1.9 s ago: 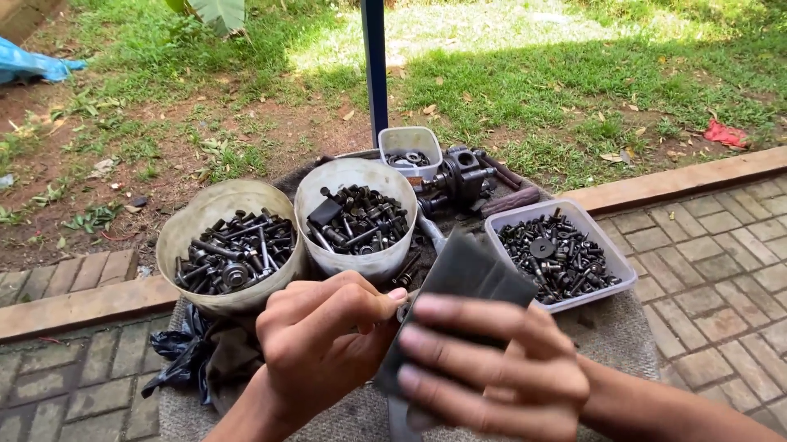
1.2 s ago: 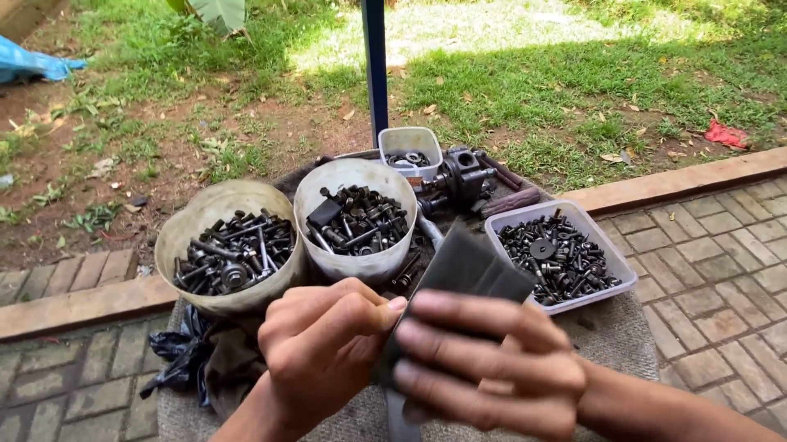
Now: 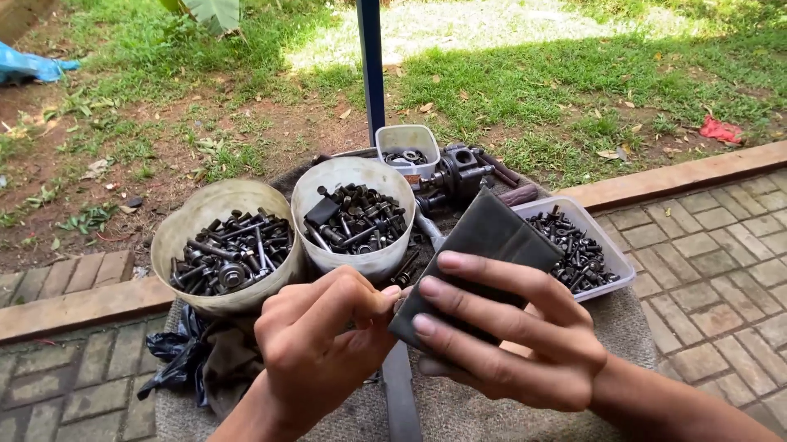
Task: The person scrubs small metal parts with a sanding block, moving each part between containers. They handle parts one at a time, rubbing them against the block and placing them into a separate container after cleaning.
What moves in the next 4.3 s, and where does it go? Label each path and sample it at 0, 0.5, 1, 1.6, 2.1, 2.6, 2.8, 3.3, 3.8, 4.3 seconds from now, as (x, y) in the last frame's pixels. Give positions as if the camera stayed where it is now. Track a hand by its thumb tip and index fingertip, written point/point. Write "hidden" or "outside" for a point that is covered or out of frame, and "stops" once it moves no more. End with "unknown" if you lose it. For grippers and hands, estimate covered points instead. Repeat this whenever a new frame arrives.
folded gray sandpaper block: (477, 268) (478, 267) (453, 274) (424, 282) stops
small cross-head screw: (397, 307) (399, 301) (401, 296) (433, 318) (441, 333) (438, 320) (438, 314) (432, 307) (430, 297) (408, 258)
left hand: (407, 291)/(374, 321) (405, 290)/(374, 327) (418, 287)/(376, 312) (440, 310)/(422, 324) (449, 332)/(425, 332) (454, 345)/(420, 322) (453, 341)/(419, 318) (446, 326)/(423, 308) (437, 309)/(422, 289) (411, 269)/(407, 259)
right hand: (423, 356)/(424, 323) (423, 356)/(421, 324) (438, 276)/(420, 270) (423, 341)/(452, 319) (445, 292)/(455, 323) (459, 255)/(459, 307) (458, 260)/(456, 311) (444, 299)/(453, 308) (440, 296)/(447, 306) (447, 243)/(449, 257)

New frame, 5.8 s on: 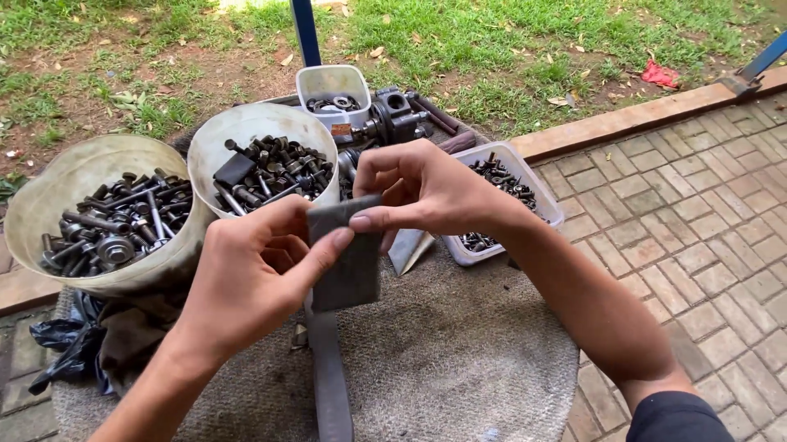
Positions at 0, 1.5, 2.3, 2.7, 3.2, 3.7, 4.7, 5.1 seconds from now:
folded gray sandpaper block: (346, 254) (335, 242) (339, 248) (339, 250) (338, 249) (337, 250) (332, 249) (325, 280)
left hand: (348, 241)/(319, 257) (320, 218)/(324, 195) (325, 230)/(332, 205) (325, 230)/(331, 205) (324, 233)/(333, 206) (328, 234)/(330, 211) (326, 230)/(328, 209) (327, 254)/(334, 211)
right hand: (358, 226)/(367, 210) (523, 203)/(486, 187) (509, 198)/(482, 197) (514, 184)/(493, 179) (509, 194)/(489, 192) (512, 199)/(493, 194) (488, 213)/(489, 212) (490, 213)/(492, 202)

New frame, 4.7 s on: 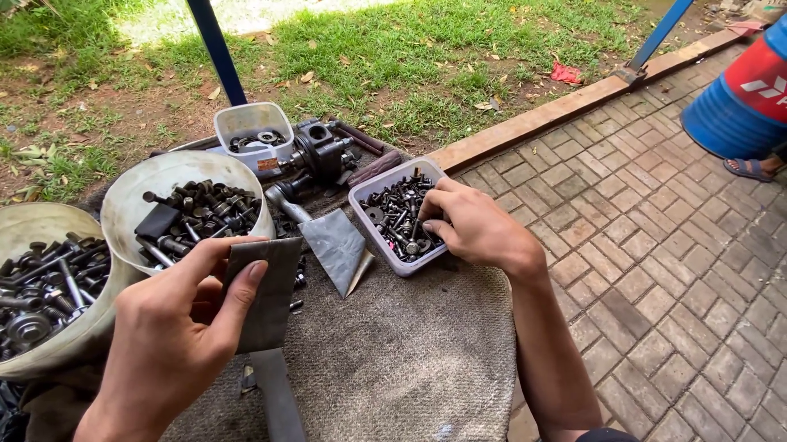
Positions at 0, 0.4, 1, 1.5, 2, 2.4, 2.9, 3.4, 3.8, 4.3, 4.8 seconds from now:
folded gray sandpaper block: (262, 295) (264, 323) (273, 306) (273, 306) (273, 306) (273, 306) (273, 306) (262, 320) (270, 308) (252, 317) (244, 347)
small dark bolt: hidden (419, 220) (354, 292) (342, 307) (349, 304) (360, 304) (425, 243) (429, 235) (388, 255) (260, 274) (264, 327)
left hand: (258, 274)/(258, 253) (267, 295)/(269, 251) (352, 329)/(337, 276) (346, 323)/(336, 305) (349, 319)/(342, 304) (359, 322)/(354, 304) (315, 299)/(312, 287) (275, 318)/(260, 295) (271, 324)/(234, 299) (249, 315)/(231, 299) (243, 342)/(218, 322)
right hand: (421, 228)/(422, 226) (420, 229)/(420, 218) (367, 287)/(360, 284) (350, 310)/(347, 300) (361, 303)/(358, 295) (365, 305)/(364, 297) (421, 246)/(436, 242) (436, 234)/(431, 233) (399, 261)/(388, 250) (255, 261)/(255, 265) (270, 321)/(268, 320)

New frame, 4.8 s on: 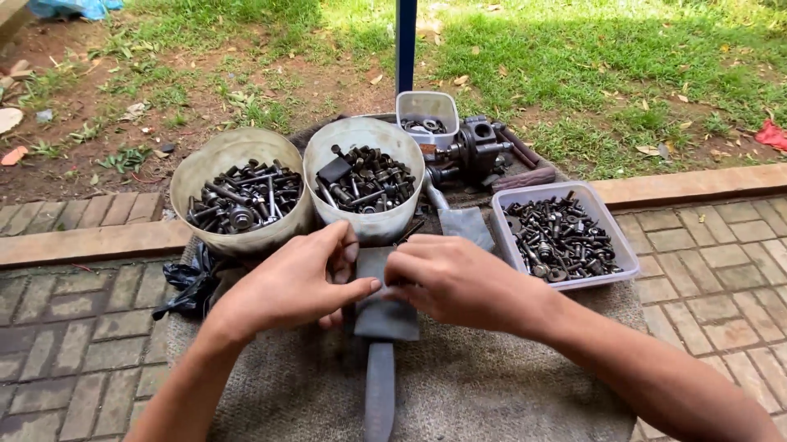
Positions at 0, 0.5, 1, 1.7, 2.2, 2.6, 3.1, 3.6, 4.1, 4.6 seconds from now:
folded gray sandpaper block: (385, 295) (383, 294) (381, 292) (375, 290) (375, 289) (374, 290) (369, 290) (363, 302) stops
small dark bolt: (389, 289) (393, 301) (388, 300) (385, 300) (389, 297) (388, 297) (384, 303) (376, 302) stops
left hand: (371, 293)/(355, 269) (368, 299)/(354, 320) (376, 302)/(339, 328) (377, 306)/(335, 321) (378, 301)/(336, 312) (380, 295)/(334, 312) (375, 301)/(333, 331) (372, 305)/(325, 317) (366, 320)/(329, 334) (371, 316)/(327, 335)
right hand: (394, 285)/(394, 283) (402, 301)/(396, 300) (403, 303)/(394, 300) (392, 307)/(382, 296) (393, 309)/(387, 292) (393, 306)/(387, 293) (384, 311)/(381, 303) (381, 309)/(374, 302) (381, 315)/(378, 304) (382, 317)/(373, 305)

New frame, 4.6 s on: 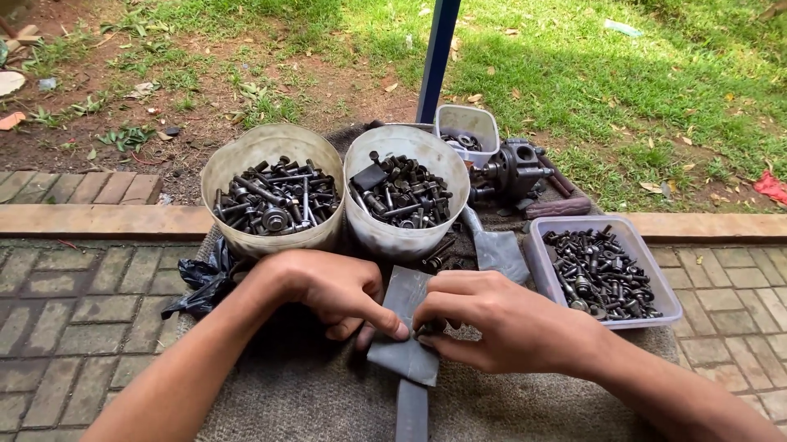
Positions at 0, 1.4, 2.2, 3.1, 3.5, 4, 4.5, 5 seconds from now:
small dark bolt: (419, 331) (420, 328) (414, 330) (418, 347) (429, 298) (427, 305) (432, 296) (429, 316)
right hand: (424, 341)/(416, 327) (426, 335)/(413, 321) (423, 336)/(412, 324) (418, 356)/(415, 341) (426, 307)/(430, 293) (423, 313)/(426, 301) (427, 303)/(432, 291) (426, 322)/(429, 310)

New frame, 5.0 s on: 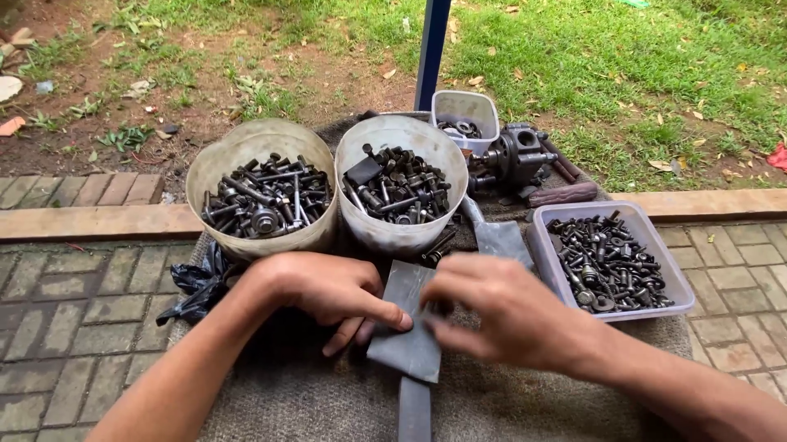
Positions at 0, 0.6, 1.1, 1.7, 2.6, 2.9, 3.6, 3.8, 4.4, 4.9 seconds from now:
small dark bolt: (428, 314) (429, 301) (422, 327) (430, 297) (430, 295) (422, 333) (420, 340) (429, 311) (425, 330) (424, 357)
left hand: (409, 328)/(356, 349) (408, 332)/(359, 350) (406, 326)/(352, 357) (404, 334)/(359, 360) (406, 329)/(354, 353) (407, 323)/(339, 353) (408, 328)/(336, 350) (411, 326)/(352, 359) (415, 324)/(343, 365) (414, 328)/(344, 365)
right hand: (425, 320)/(428, 308) (430, 307)/(431, 298) (422, 337)/(418, 325) (432, 306)/(432, 292) (426, 303)/(428, 292) (415, 344)/(418, 327) (417, 353)/(420, 333) (429, 322)/(430, 306) (422, 339)/(425, 326) (417, 362)/(420, 353)

